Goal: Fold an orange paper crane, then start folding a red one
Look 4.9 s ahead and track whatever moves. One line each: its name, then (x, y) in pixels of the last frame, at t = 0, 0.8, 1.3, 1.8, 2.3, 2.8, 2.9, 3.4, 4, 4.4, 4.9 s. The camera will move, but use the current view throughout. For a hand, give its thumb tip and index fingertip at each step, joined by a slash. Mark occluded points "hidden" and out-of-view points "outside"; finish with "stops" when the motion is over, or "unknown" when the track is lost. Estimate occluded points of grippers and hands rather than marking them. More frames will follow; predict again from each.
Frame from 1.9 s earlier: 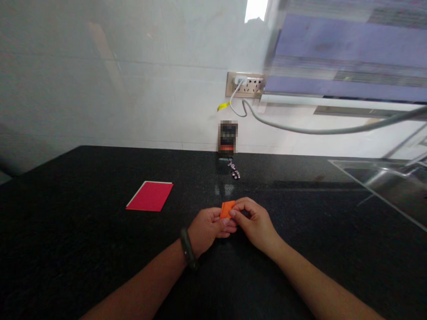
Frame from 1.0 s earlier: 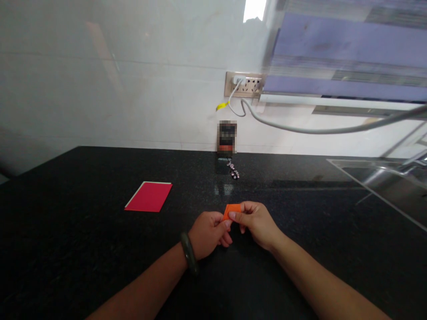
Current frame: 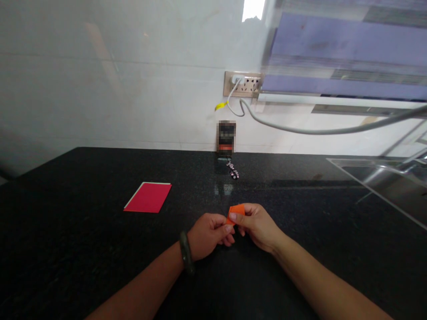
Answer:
orange folded origami paper: (236, 212) (227, 217) (229, 223) (231, 223) (230, 223) (229, 226) (227, 226) (227, 226) (224, 208) stops
left hand: (235, 227)/(235, 236) (228, 212)/(227, 213) (229, 217)/(225, 214) (230, 214)/(230, 218) (229, 214)/(229, 221) (229, 216)/(228, 224) (228, 216)/(226, 223) (226, 215)/(226, 225) (226, 209)/(229, 213) (228, 213)/(232, 209) (233, 220)/(237, 209)
right hand: (230, 215)/(232, 221) (228, 216)/(229, 218) (229, 217)/(231, 215) (235, 215)/(230, 215) (230, 215)/(230, 220) (231, 210)/(235, 225) (228, 214)/(231, 224) (227, 217)/(230, 225) (233, 218)/(226, 213) (232, 218)/(228, 207) (232, 217)/(227, 206)

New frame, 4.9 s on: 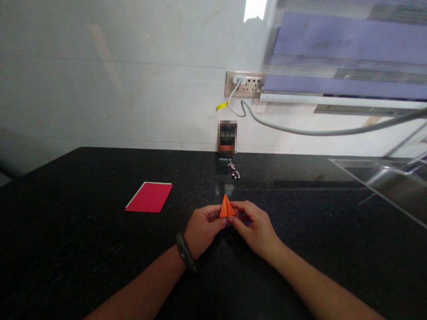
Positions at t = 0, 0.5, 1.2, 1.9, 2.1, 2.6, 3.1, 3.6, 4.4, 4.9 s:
left hand: (234, 221)/(237, 210) (230, 217)/(234, 209) (231, 219)/(235, 214) (228, 215)/(230, 219) (229, 215)/(232, 218) (229, 216)/(230, 216) (228, 217)/(232, 218) (226, 217)/(231, 219) (230, 216)/(231, 213) (230, 219)/(232, 210)
right hand: (232, 218)/(228, 207) (236, 212)/(228, 208) (235, 210)/(231, 211) (235, 212)/(230, 210) (235, 211)/(231, 210) (236, 210)/(230, 209) (237, 208)/(233, 209) (239, 209)/(233, 208) (239, 213)/(239, 212) (238, 212)/(233, 212)

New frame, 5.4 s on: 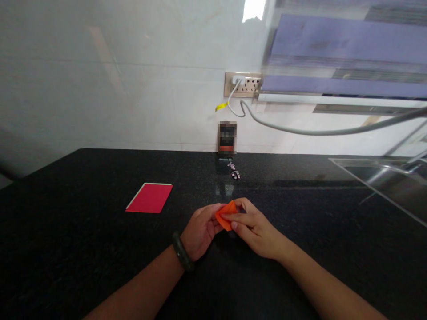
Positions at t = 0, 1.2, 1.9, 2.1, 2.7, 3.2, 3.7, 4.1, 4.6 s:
orange folded origami paper: (226, 215) (227, 221) (235, 218) (234, 219) (233, 220) (232, 223) (230, 224) (226, 217) (222, 213)
left hand: (221, 207)/(230, 207) (231, 223)/(237, 210) (229, 211)/(239, 213) (228, 210)/(238, 211) (229, 210)/(238, 214) (234, 217)/(238, 215) (231, 218)/(232, 223) (225, 212)/(228, 214) (219, 208)/(220, 216)
right hand: (235, 223)/(221, 221) (230, 219)/(231, 213) (232, 215)/(229, 207) (230, 218)/(228, 204) (232, 214)/(229, 202) (233, 211)/(229, 214) (231, 213)/(229, 213) (229, 214)/(231, 209) (225, 227)/(226, 227)

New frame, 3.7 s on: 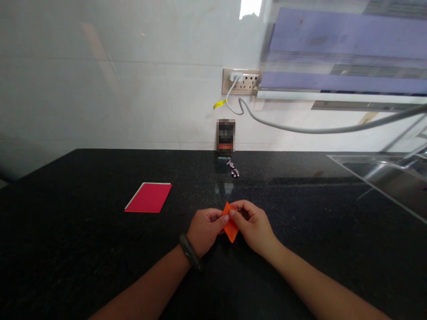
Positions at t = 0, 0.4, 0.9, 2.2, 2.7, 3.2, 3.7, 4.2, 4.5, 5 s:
orange folded origami paper: (230, 222) (226, 216) (222, 212) (224, 216) (223, 214) (226, 219) (224, 217) (223, 217) (226, 222) (227, 223)
left hand: (231, 217)/(232, 221) (225, 210)/(228, 212) (219, 207)/(220, 214) (219, 210)/(218, 220) (225, 210)/(226, 212) (224, 214)/(228, 210) (224, 209)/(226, 212) (220, 203)/(226, 214) (226, 208)/(226, 218) (224, 209)/(227, 216)
right hand: (231, 211)/(229, 211) (228, 213)/(230, 208) (225, 226)/(226, 225) (231, 208)/(232, 217) (225, 218)/(228, 214) (231, 215)/(232, 223) (232, 209)/(225, 214) (229, 216)/(223, 220) (229, 216)/(226, 222) (226, 214)/(232, 226)

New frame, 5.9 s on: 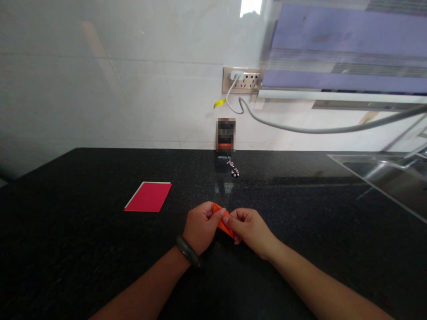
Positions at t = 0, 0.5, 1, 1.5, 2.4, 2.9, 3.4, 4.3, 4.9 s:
orange folded origami paper: (223, 220) (223, 219) (224, 216) (226, 211) (225, 211) (223, 218) (226, 222) (226, 226) (223, 226)
left hand: (225, 210)/(223, 218) (220, 209)/(221, 211) (221, 208)/(222, 212) (226, 213)/(228, 204) (224, 208)/(226, 213) stops
right hand: (223, 217)/(232, 229) (227, 228)/(230, 231) (219, 224)/(227, 231) (227, 216)/(234, 224) (221, 217)/(230, 228) (232, 208)/(236, 215) (230, 210)/(231, 215) (228, 211)/(231, 219) (227, 211)/(230, 220)

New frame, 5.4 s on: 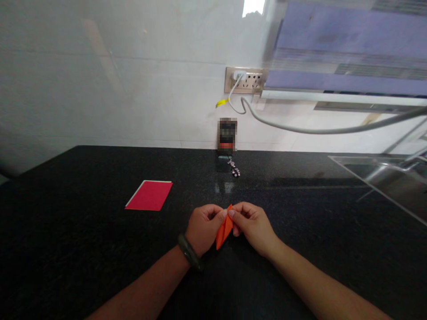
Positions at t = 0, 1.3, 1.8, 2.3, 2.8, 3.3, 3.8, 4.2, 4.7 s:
orange folded origami paper: (224, 228) (229, 219) (231, 214) (233, 213) (234, 211) (243, 201) (231, 213) (235, 206) (230, 204)
left hand: (228, 211)/(228, 218) (232, 214)/(232, 220) (228, 204)/(228, 220) (233, 211)/(235, 224) (233, 215)/(234, 224) (230, 217)/(232, 224) (234, 217)/(232, 227) (235, 218)/(226, 215) (233, 216)/(238, 209)
right hand: (229, 210)/(231, 217) (236, 202)/(236, 209) (241, 198)/(240, 205) (240, 200)/(240, 206) (243, 198)/(242, 204) (254, 189)/(253, 196) (238, 200)/(238, 208) (246, 194)/(245, 202) (235, 201)/(233, 204)

